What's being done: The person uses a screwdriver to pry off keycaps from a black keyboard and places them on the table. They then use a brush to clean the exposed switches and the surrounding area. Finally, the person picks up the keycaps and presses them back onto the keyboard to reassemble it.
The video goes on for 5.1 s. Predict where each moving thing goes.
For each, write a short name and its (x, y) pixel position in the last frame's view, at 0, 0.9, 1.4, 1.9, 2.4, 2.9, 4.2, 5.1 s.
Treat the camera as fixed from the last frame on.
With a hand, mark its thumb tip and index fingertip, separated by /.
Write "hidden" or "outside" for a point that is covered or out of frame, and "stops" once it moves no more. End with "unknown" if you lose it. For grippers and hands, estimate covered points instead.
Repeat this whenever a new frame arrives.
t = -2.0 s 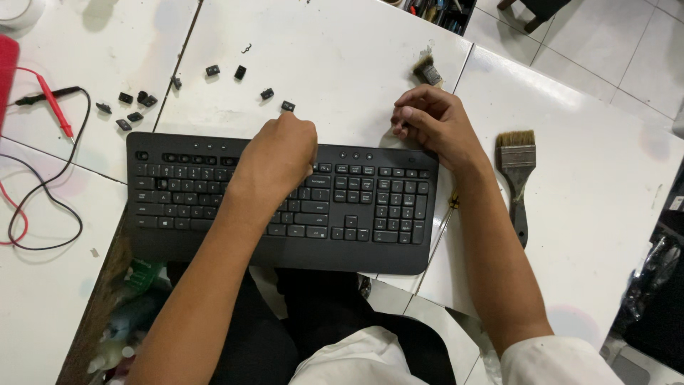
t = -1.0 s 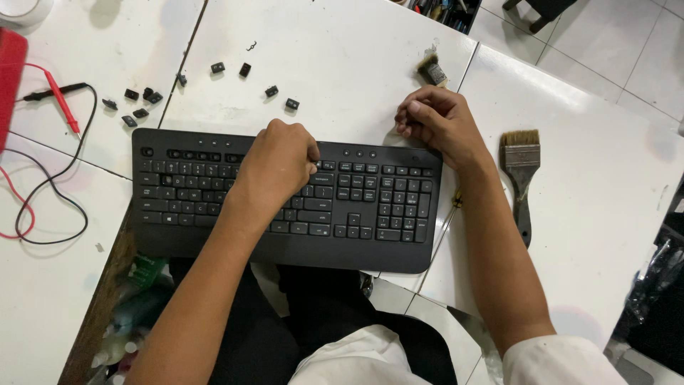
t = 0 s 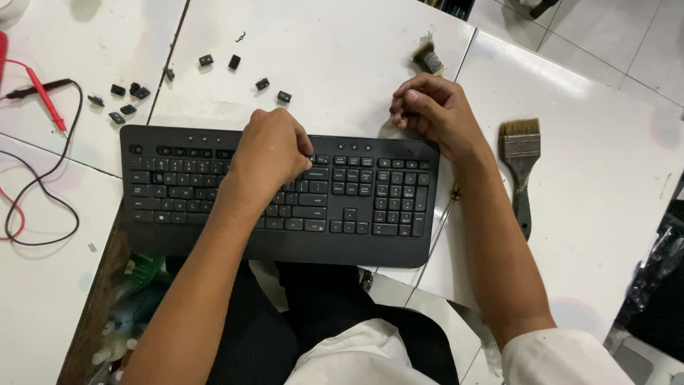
black keycap: (284, 96) (284, 96) (284, 96) (284, 96) (284, 96) (287, 101) (281, 157) (284, 157)
left hand: (302, 161)/(307, 154) (306, 159)/(309, 152) (302, 161)/(306, 157) (299, 154)/(295, 137) (270, 115)/(275, 98) (274, 105)/(278, 99) (286, 166)/(289, 158) (285, 164)/(288, 158)

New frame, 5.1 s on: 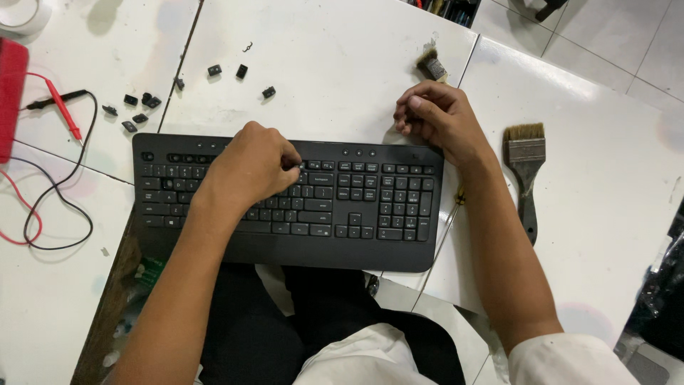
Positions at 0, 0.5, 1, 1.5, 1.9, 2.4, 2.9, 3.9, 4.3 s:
left hand: (291, 170)/(294, 164) (295, 165)/(300, 161) (298, 168)/(297, 164) (291, 168)/(293, 168) (290, 164)/(290, 159) (296, 162)/(297, 145) (294, 153)/(290, 140) (249, 157)/(252, 139) (177, 135)/(181, 122)
right hand: (411, 99)/(400, 99) (409, 100)/(399, 101) (409, 100)/(401, 99) (409, 100)/(399, 100) (409, 101)/(400, 103) (407, 100)/(399, 99) (417, 99)/(406, 99) (269, 99)/(262, 92) (246, 101)/(231, 82)

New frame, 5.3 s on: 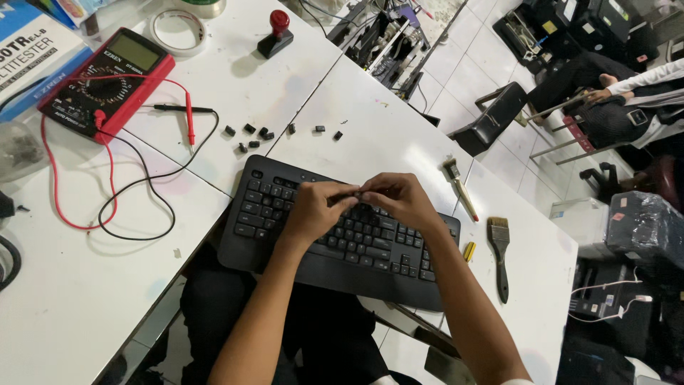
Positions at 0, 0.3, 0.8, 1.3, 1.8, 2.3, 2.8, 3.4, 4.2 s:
black keycap: (358, 194) (359, 197) (365, 201) stops
left hand: (357, 195)/(361, 182) (357, 198)/(358, 189) (353, 184)/(355, 178) (353, 183)/(356, 180) (361, 206)/(360, 210) (356, 214)/(364, 205) (344, 197)/(356, 183) (347, 199)/(358, 188) (348, 199)/(359, 189)
right hand: (364, 196)/(360, 191) (363, 203)/(360, 194) (373, 206)/(371, 198) (369, 211)/(368, 205) (367, 210)/(368, 206) (368, 205)/(365, 199) (369, 209)/(367, 203) stops

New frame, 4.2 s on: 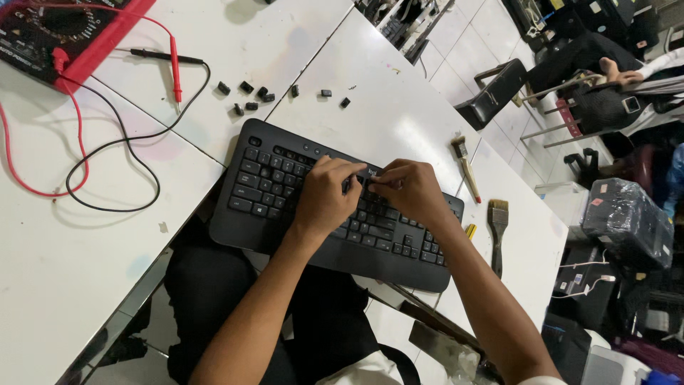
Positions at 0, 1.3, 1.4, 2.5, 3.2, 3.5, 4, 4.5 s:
left hand: (356, 175)/(368, 165) (367, 189)/(368, 187) (366, 190)/(368, 187) (355, 182)/(364, 175) stops
right hand: (374, 185)/(375, 182) (369, 205)/(368, 186) (371, 204)/(369, 185) (374, 185)/(374, 180) (373, 189)/(369, 177) (380, 186)/(376, 175) (375, 188)/(370, 187) (369, 179)/(365, 171)

